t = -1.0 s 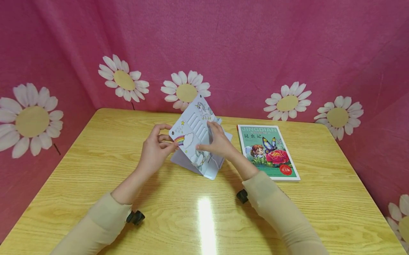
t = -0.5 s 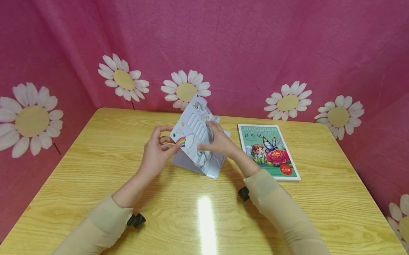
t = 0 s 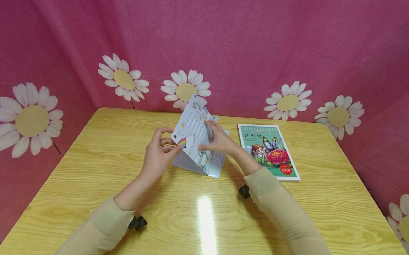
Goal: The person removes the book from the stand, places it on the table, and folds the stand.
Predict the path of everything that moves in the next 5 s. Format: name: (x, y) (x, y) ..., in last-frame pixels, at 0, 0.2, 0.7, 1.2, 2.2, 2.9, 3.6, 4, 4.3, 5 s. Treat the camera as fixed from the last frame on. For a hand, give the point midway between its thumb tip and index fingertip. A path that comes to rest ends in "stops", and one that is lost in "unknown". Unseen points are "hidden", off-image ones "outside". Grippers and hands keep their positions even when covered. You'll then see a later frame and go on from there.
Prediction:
lavender unicorn book stand: (199, 137) (199, 137) (199, 137) (199, 138) (199, 138) (199, 138) (201, 137) (205, 137) (207, 136) (212, 136)
left hand: (182, 139) (183, 139) (184, 141) (186, 141) (187, 141) (186, 139) (194, 135) (200, 134) (202, 133) (210, 133)
right hand: (204, 133) (204, 133) (204, 133) (205, 133) (206, 134) (213, 137) (210, 146) (211, 146) (212, 146) (213, 144)

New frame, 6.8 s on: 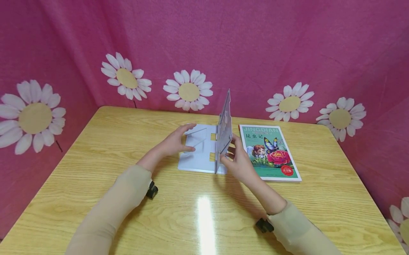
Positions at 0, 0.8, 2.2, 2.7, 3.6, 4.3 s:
left hand: (199, 136) (195, 141) (197, 143) (197, 144) (197, 144) (192, 134)

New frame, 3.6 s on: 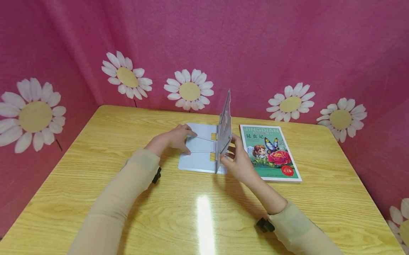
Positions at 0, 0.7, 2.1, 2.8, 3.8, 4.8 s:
lavender unicorn book stand: (219, 138) (216, 138) (205, 135) (202, 135) (199, 139) (196, 143)
left hand: (197, 144) (193, 133) (202, 117) (197, 119) (182, 126) (173, 136)
right hand: (226, 144) (221, 143) (207, 145) (207, 146) (223, 138) (222, 140)

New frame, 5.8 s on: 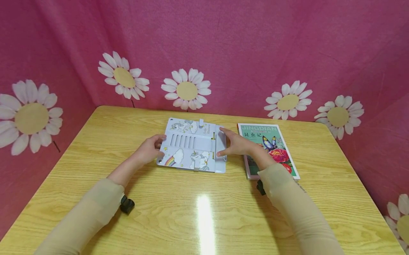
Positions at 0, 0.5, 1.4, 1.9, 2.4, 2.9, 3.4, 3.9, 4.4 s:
left hand: (169, 144) (169, 144) (193, 151) (202, 158) (203, 162) (202, 163) (203, 158) (203, 136) (203, 124)

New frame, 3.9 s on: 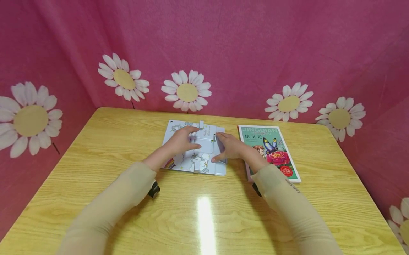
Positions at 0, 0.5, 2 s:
left hand: (203, 137) (203, 126) (205, 122)

